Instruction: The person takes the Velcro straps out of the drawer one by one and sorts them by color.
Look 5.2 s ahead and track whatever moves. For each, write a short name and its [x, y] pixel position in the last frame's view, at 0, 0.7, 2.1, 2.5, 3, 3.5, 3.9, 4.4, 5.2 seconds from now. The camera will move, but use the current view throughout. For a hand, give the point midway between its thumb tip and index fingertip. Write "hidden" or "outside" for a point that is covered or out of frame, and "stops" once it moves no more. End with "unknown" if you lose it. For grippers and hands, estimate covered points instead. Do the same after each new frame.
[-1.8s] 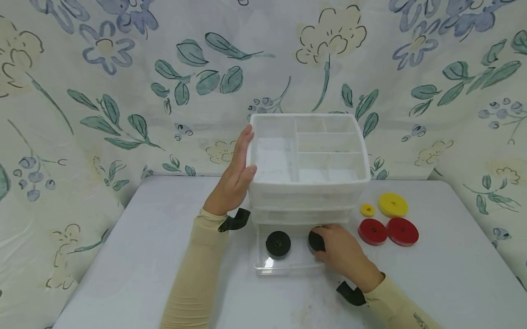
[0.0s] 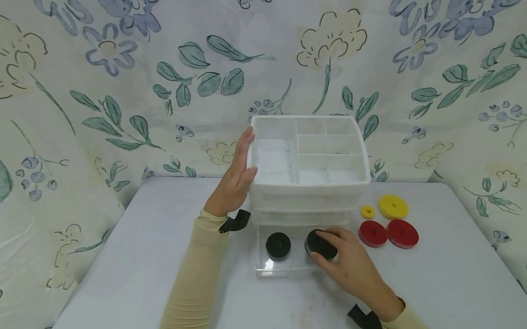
large black Velcro roll: [321, 245] [337, 247] [366, 252] [371, 252] [377, 252] [378, 257] [377, 260] stops
right hand: [300, 243] [316, 246] [345, 253] [350, 252] [355, 252] [358, 256] [357, 261] stops

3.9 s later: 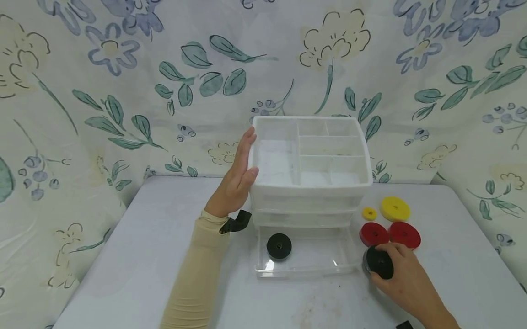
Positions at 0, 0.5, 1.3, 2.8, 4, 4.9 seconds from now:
right hand: [358, 263] [358, 265] [358, 263] [320, 247] [279, 248] [265, 247]

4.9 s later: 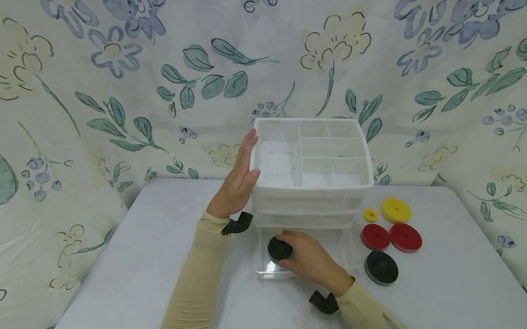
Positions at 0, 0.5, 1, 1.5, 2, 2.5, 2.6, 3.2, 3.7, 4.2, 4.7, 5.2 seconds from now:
small black Velcro roll: [280, 249] [279, 249] [279, 249] [281, 248] [285, 248] [292, 249] [295, 249] [307, 251] [321, 250] [333, 251] [344, 252] [358, 253]
right hand: [266, 248] [266, 248] [265, 248] [265, 247] [269, 246] [277, 247] [279, 247] [291, 249] [304, 249] [315, 250] [326, 252] [341, 254]

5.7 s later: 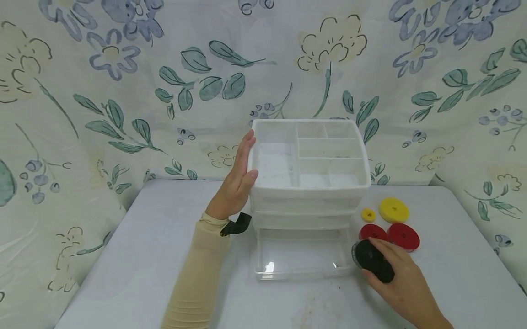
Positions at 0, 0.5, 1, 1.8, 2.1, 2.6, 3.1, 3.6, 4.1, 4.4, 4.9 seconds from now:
small black Velcro roll: [367, 255] [381, 258] [392, 259] [405, 263] [408, 264] [410, 267] stops
right hand: [349, 255] [362, 256] [374, 259] [387, 261] [390, 263] [391, 266] [394, 268] [393, 269] [393, 268] [394, 264] [379, 260]

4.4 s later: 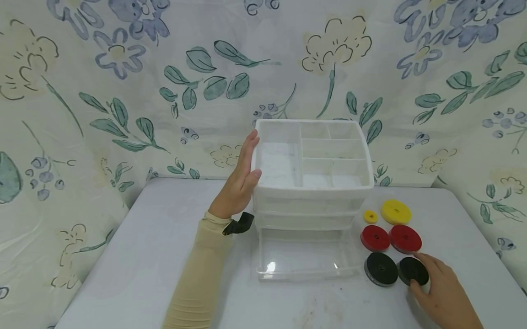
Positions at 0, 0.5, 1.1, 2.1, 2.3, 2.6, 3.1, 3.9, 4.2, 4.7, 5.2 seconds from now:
clear plastic drawer: [306, 255] [306, 255] [306, 255] [306, 255] [306, 255] [306, 255] [306, 255] [306, 254] [305, 251] [305, 245] [304, 243]
right hand: [396, 266] [381, 261] [352, 264] [308, 280] [305, 283] [300, 286] [303, 282] [308, 274] [308, 268] [307, 262] [304, 261]

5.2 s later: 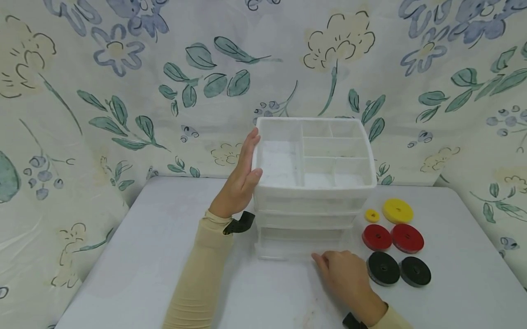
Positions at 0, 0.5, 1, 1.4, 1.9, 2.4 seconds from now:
right hand: [305, 260] [305, 255] [303, 246] [303, 243] [302, 239] unknown

